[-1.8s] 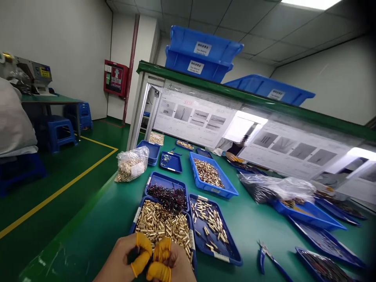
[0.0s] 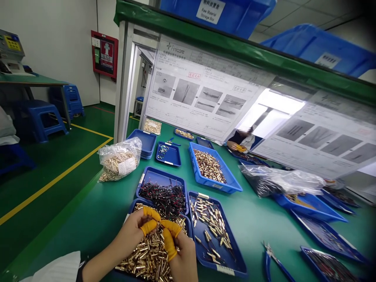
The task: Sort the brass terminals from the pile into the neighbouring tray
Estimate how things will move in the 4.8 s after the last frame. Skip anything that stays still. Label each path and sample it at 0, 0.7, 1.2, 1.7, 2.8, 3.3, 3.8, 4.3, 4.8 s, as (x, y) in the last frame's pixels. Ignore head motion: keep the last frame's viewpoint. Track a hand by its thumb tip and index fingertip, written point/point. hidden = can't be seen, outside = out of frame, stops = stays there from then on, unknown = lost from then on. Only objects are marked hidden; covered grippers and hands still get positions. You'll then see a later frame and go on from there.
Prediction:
brass terminal: (158, 222) (161, 235) (158, 239) hidden hidden hidden hidden hidden hidden
left hand: (160, 222)/(160, 220) (162, 236)/(162, 235) (160, 240)/(155, 238) (130, 266)/(130, 263) (153, 221)/(158, 223) (154, 226)/(159, 229) (156, 228)/(159, 232) (157, 228)/(159, 231) (159, 232)/(159, 234)
right hand: (165, 231)/(158, 224) (165, 230)/(162, 230) (157, 236)/(162, 240) (193, 245)/(191, 239) (170, 233)/(165, 230) (169, 232)/(167, 231) (166, 228)/(164, 221) (160, 230)/(160, 234) (156, 231)/(160, 241)

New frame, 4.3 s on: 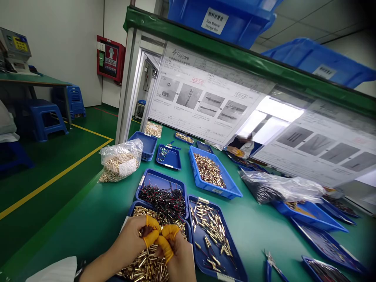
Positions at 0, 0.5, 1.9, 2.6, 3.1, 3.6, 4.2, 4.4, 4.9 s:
brass terminal: hidden hidden (158, 229) (162, 239) (161, 232) (159, 240) (179, 236) hidden hidden
left hand: (157, 231)/(159, 234) (158, 235)/(159, 237) (158, 226)/(159, 223) (168, 245)/(164, 242) (162, 235)/(156, 232) (159, 242)/(154, 244) (159, 238)/(156, 238) (151, 235)/(149, 234) (146, 233)/(154, 231)
right hand: (160, 233)/(159, 238) (156, 235)/(159, 245) (161, 237)/(155, 233) (164, 241)/(163, 240) (164, 233)/(166, 240) unknown

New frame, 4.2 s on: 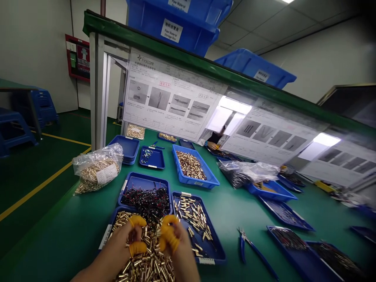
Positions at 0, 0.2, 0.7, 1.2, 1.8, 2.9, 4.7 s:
left hand: (143, 239)/(140, 240) (135, 238)/(133, 237) (130, 237)/(137, 234) (140, 237)/(143, 229) (120, 252)/(132, 255) (138, 227)/(142, 226) (125, 250)/(139, 244)
right hand: (165, 222)/(165, 223) (179, 216)/(186, 213) (149, 237)/(141, 231) (136, 242)/(139, 246) (146, 232)/(149, 238) (143, 238)/(140, 235) unknown

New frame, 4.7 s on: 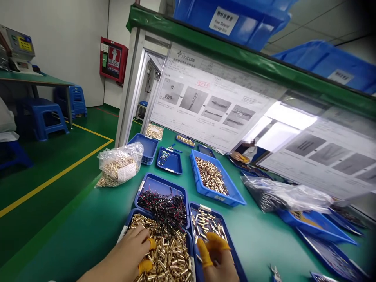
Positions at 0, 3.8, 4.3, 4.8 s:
left hand: (138, 257)/(152, 254) (160, 246)/(161, 250) unknown

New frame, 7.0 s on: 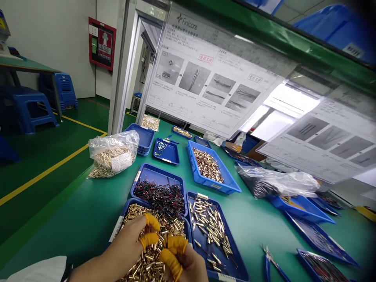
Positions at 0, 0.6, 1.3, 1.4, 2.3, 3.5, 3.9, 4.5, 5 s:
small component with red and black wires: hidden hidden hidden hidden hidden hidden (159, 229) (162, 241) (163, 242)
left hand: (151, 237)/(155, 239) (136, 246)/(153, 250) (154, 234)/(159, 236) (157, 235)/(161, 239) (152, 243)/(159, 246) (133, 229)/(151, 223) (154, 233)/(159, 231) (158, 236)/(161, 241) (159, 238)/(158, 244)

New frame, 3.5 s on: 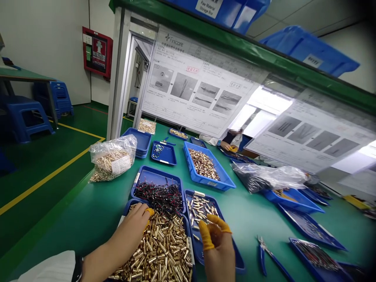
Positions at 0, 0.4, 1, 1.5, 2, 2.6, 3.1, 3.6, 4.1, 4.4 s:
brass terminal: hidden hidden hidden hidden hidden hidden (160, 226) (161, 230) (164, 241) (165, 229)
small component with red and black wires: hidden (160, 224) (163, 235) (164, 234) (163, 230) (171, 232) (165, 235) (164, 234) hidden hidden
left hand: (135, 227)/(152, 221) (155, 228)/(159, 226) (159, 231)/(162, 234) (159, 232)/(159, 237) (159, 230)/(159, 234) (138, 246)/(153, 255) (162, 221)/(159, 221) (162, 226)/(160, 225) (159, 243)/(161, 248) (157, 233)/(160, 233)
right hand: (199, 223)/(205, 217) (166, 236)/(165, 229) (162, 238)/(158, 241) (170, 234)/(165, 242) (171, 235)/(166, 228) (172, 230)/(170, 238) (164, 237)/(162, 242) (163, 236)/(157, 236) (164, 235)/(165, 242) (167, 237)/(165, 233)

